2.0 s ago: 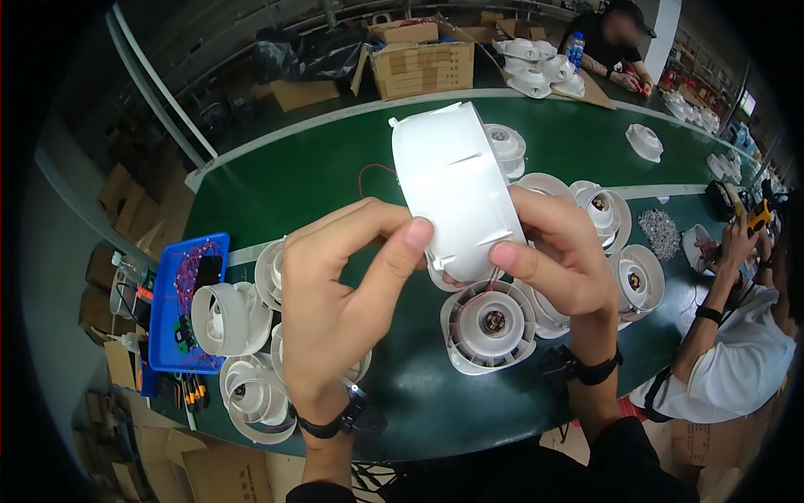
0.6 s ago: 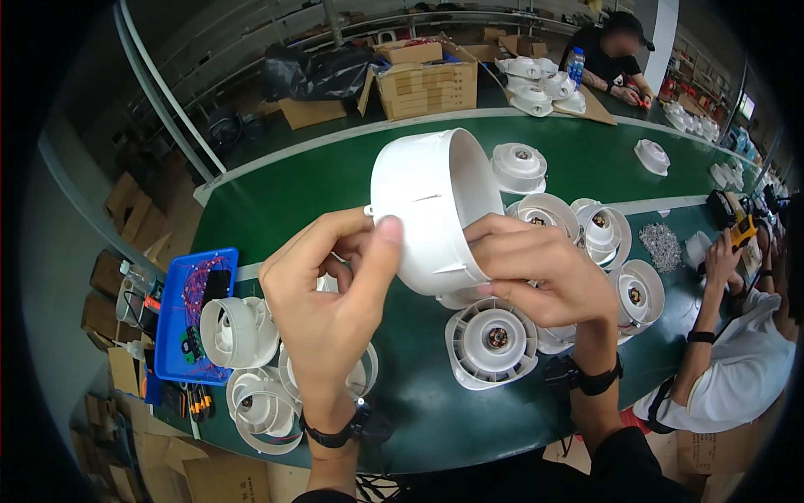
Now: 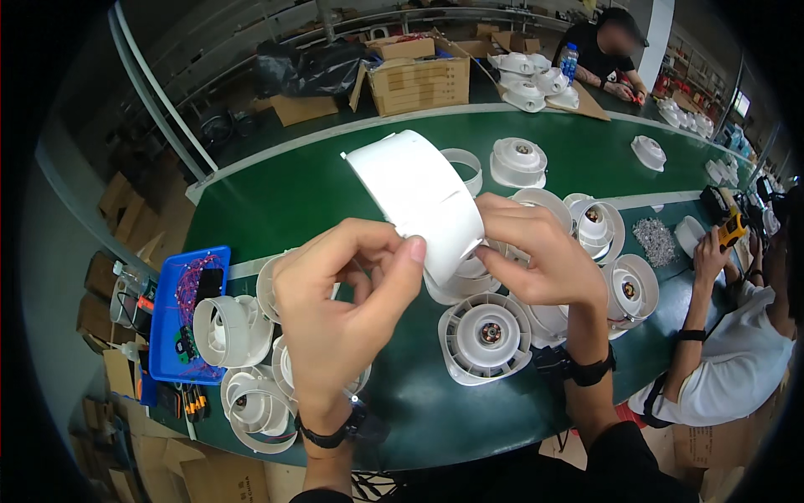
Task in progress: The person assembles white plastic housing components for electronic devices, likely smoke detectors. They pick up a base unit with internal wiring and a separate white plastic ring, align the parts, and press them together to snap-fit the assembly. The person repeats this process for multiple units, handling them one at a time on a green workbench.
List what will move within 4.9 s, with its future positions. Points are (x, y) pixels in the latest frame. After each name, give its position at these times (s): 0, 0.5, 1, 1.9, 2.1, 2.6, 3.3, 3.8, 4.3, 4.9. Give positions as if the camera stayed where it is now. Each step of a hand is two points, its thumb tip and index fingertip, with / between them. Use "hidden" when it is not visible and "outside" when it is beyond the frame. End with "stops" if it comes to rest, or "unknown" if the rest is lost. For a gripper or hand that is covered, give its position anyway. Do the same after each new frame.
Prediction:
white plastic ring with wire: (415, 204) (477, 169) (392, 178) (307, 186) stops
white finned base unit: (485, 338) (485, 338) (485, 338) (485, 338) (480, 337) (458, 341) (344, 208) (339, 187) (377, 196) (377, 196)
left hand: (412, 245)/(399, 249) (395, 258)/(390, 254) (421, 442)/(416, 419) (317, 360)/(316, 337) (307, 358)/(305, 334) (275, 373)/(267, 338) (368, 384)/(346, 353) (367, 373)/(356, 334) (398, 363)/(399, 329) (449, 322)/(452, 279)
right hand: (490, 254)/(469, 242) (494, 212)/(490, 204) (391, 195)/(397, 188) (498, 369)/(477, 318) (490, 380)/(464, 327) (479, 397)/(422, 325) (346, 235)/(322, 201) (333, 194)/(316, 168) (447, 131)/(423, 109) (520, 267)/(504, 239)

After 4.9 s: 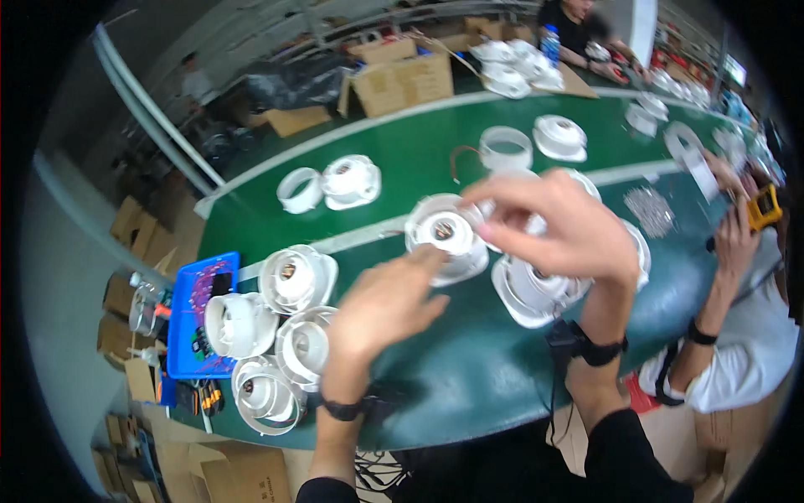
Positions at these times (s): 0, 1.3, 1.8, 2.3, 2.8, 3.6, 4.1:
white plastic ring with wire: (445, 229) (410, 207) (408, 201) (393, 265) (378, 213) (402, 213) (391, 206)
left hand: (437, 301)/(439, 258) (403, 242)/(384, 204) (386, 237)/(354, 162) (342, 233)/(330, 216) (308, 197)/(318, 188) (341, 198)/(341, 206) (347, 210)/(330, 180)
right hand: (486, 233)/(470, 208) (438, 220)/(447, 201) (448, 186)/(450, 182) (440, 225)/(416, 165) (417, 304)/(389, 176) (421, 193)/(432, 188) (425, 252)/(438, 205)

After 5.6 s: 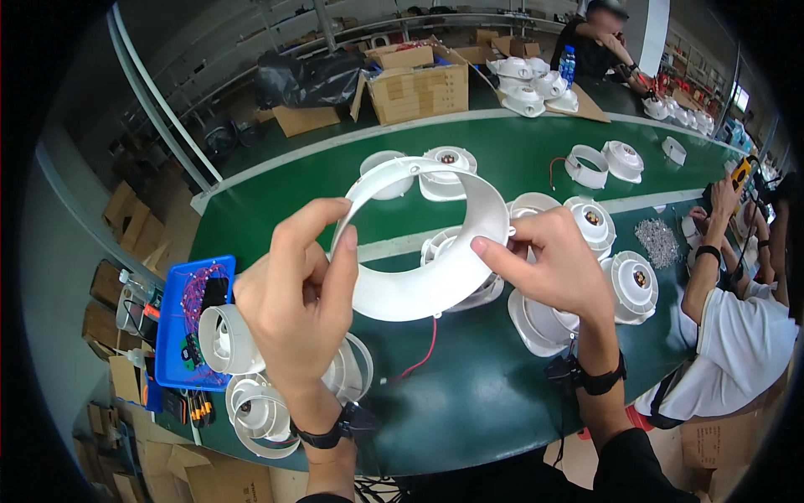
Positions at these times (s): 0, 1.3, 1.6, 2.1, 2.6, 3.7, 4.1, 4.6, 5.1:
white plastic ring with wire: (421, 239) (417, 204) (436, 205) (429, 200) (421, 201) (421, 225) (421, 219) (403, 241) (426, 214)
left hand: (346, 235)/(339, 207) (378, 279)/(312, 180) (371, 282)/(313, 178) (402, 282)/(323, 194) (394, 281)/(304, 186) (300, 219)/(319, 214) (315, 224)/(312, 200) (323, 225)/(283, 187) (363, 248)/(307, 177)
right hand: (481, 246)/(508, 260) (471, 255)/(518, 141) (503, 267)/(523, 141) (438, 298)/(527, 133) (488, 257)/(510, 135) (468, 313)/(499, 181) (469, 291)/(505, 197) (489, 281)/(500, 186) (498, 257)/(505, 163)

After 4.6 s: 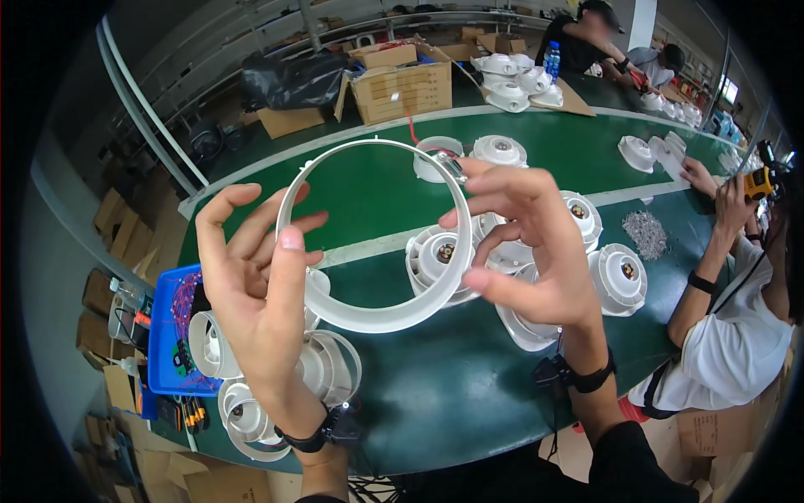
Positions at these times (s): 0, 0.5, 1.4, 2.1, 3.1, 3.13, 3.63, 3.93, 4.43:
white plastic ring with wire: (374, 235) (397, 207) (325, 198) (288, 205) stops
white finned base unit: (442, 262) (442, 262) (442, 262) (436, 258) (349, 192) stops
white plastic ring with wire: (534, 314) (534, 314) (534, 314) (534, 314) (534, 314) (534, 314) (539, 319) (500, 332) (406, 307)
white finned base unit: (529, 324) (529, 324) (529, 324) (529, 324) (529, 324) (529, 324) (534, 334) (494, 350) (448, 356)
left hand: (296, 222)/(257, 186) (337, 244)/(279, 175) (133, 302)/(163, 264) (344, 398)/(340, 338) (439, 388)/(422, 378) (454, 376)/(437, 369) (520, 337)/(531, 319) (479, 360)/(478, 352) (404, 313)/(358, 308)
right hand: (465, 274)/(474, 177) (476, 250)/(478, 153) (340, 186)/(354, 186) (433, 276)/(419, 242) (448, 313)/(460, 306) (474, 315)/(489, 309) (538, 267)/(536, 242) (503, 277)/(498, 247) (423, 315)/(430, 300)

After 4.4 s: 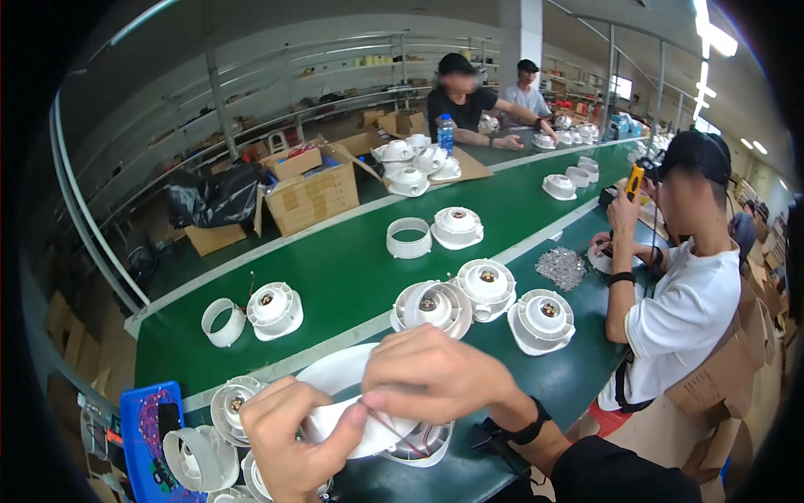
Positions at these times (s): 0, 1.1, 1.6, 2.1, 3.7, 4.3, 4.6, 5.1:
white plastic ring with wire: (356, 400) (364, 366) (319, 335) (317, 336) (326, 342) (333, 335) (335, 336) (340, 337)
left hand: (356, 404)/(318, 408) (351, 374)/(307, 329) (337, 375)/(272, 319) (356, 389)/(248, 292) (336, 377)/(263, 296) (332, 380)/(272, 298) (334, 386)/(277, 300) (330, 388)/(281, 307)
right hand: (371, 402)/(374, 390) (339, 374)/(364, 367) (370, 357)/(362, 340) (396, 368)/(382, 353) (387, 364)/(363, 351) (394, 359)/(372, 342) (397, 363)/(376, 343) (402, 364)/(378, 341)

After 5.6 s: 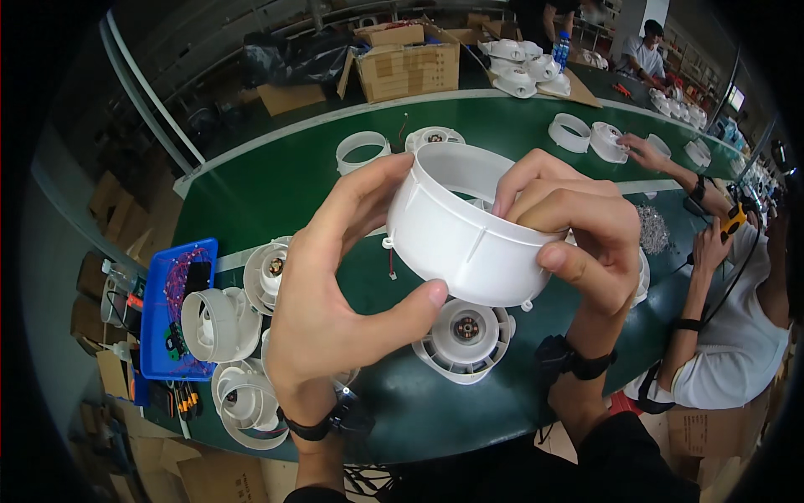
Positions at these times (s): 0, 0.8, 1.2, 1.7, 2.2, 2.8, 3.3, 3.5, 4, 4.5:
white plastic ring with wire: (475, 225) (469, 241) (458, 241) (454, 238) (454, 226) (473, 136) (399, 178) (446, 173) (405, 159) (328, 212)
left hand: (437, 290)/(402, 158) (433, 301)/(415, 166) (422, 304)/(407, 169) (426, 304)/(411, 169) (414, 250)/(397, 165) (373, 196)/(355, 171) (446, 252)/(322, 118) (468, 275)/(367, 131) (392, 227)/(378, 148) (461, 413)/(480, 344)
right hand: (542, 273)/(519, 243) (539, 274)/(516, 245) (525, 276)/(504, 250) (525, 272)/(503, 247) (528, 241)/(504, 224) (543, 154)/(519, 145) (503, 250)/(477, 232) (471, 257)/(456, 234) (575, 263)/(538, 240) (407, 196)/(409, 189)

